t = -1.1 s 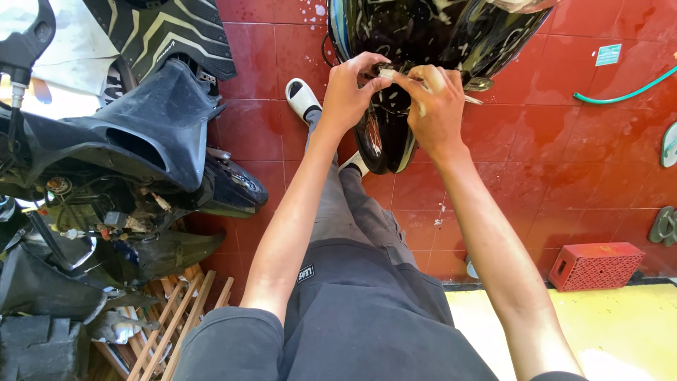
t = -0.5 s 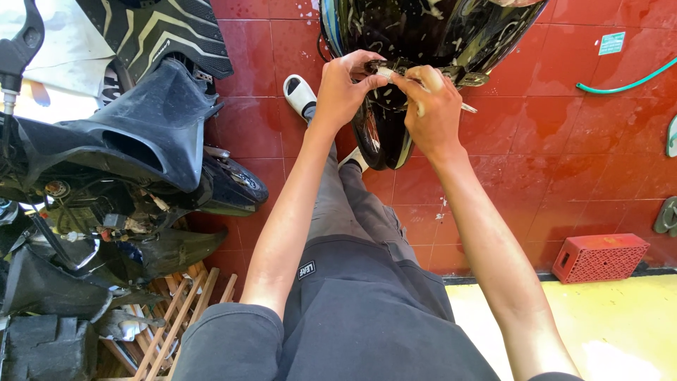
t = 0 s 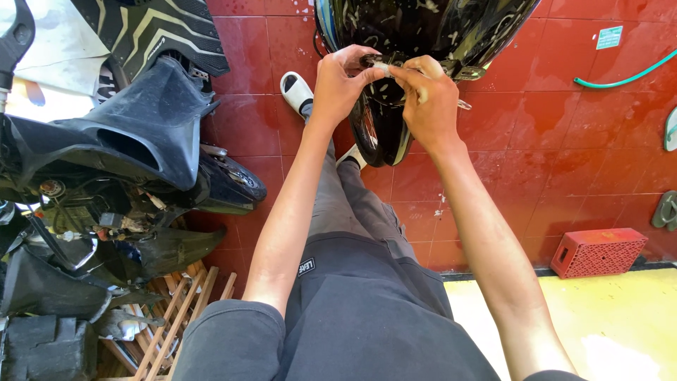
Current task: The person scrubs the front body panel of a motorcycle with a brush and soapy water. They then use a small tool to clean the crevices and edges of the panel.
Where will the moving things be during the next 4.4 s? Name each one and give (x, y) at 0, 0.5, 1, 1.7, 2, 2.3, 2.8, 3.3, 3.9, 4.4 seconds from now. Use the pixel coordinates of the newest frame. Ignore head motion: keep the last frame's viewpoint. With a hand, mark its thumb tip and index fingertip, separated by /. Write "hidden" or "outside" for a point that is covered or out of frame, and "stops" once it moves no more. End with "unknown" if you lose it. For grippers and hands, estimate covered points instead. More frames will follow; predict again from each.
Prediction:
right hand: (402, 80)/(391, 68) (402, 77)/(389, 66) (399, 80)/(386, 64) (398, 77)/(388, 67) (398, 76)/(386, 63) (399, 75)/(386, 63) (394, 73)/(385, 62) (396, 77)/(386, 63) (395, 76)/(402, 51) (391, 75)/(397, 55)

